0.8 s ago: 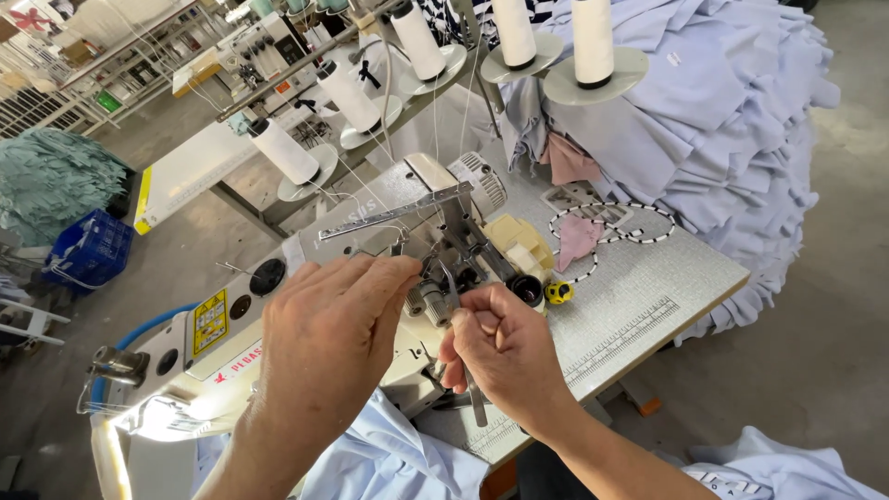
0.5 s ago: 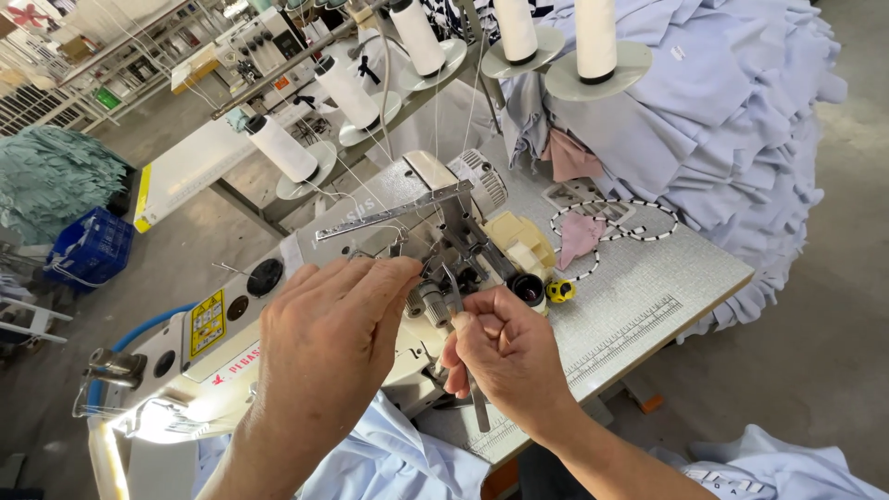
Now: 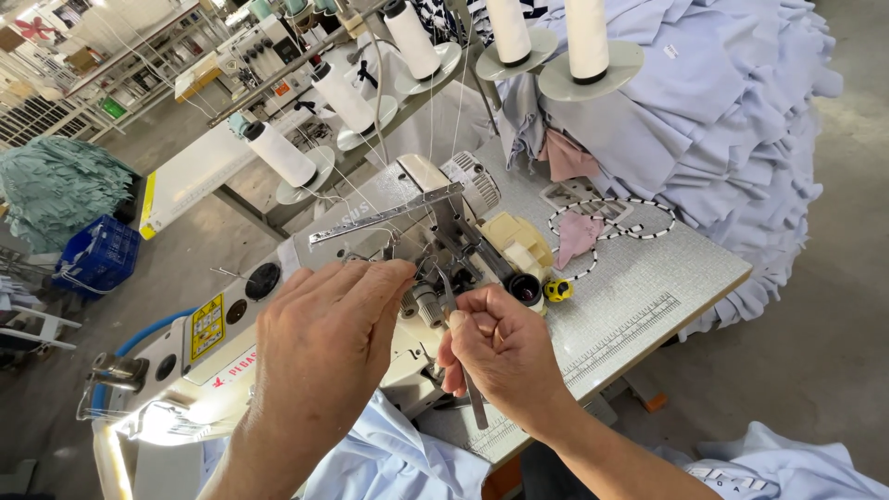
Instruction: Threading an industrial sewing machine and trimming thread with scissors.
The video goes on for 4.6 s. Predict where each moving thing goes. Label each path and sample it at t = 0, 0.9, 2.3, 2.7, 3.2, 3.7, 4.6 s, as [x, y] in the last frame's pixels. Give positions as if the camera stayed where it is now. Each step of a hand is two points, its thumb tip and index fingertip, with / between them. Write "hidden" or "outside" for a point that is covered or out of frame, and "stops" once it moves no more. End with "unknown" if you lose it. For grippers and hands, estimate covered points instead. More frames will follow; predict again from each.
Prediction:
metal tweezers: [461, 347] [459, 348] [458, 329] [469, 343] [448, 345] [447, 336] [447, 323]
left hand: [402, 276]/[403, 287] [404, 282]/[405, 287] [400, 266]/[407, 268] [396, 269]/[408, 276] [406, 308]/[418, 317] [389, 305]/[400, 318] [392, 312]/[402, 314]
right hand: [453, 317]/[451, 328] [449, 321]/[448, 332] [453, 312]/[451, 325] [468, 340]/[466, 349] [450, 351]/[446, 355] [443, 348]/[442, 339] [457, 352]/[456, 347]

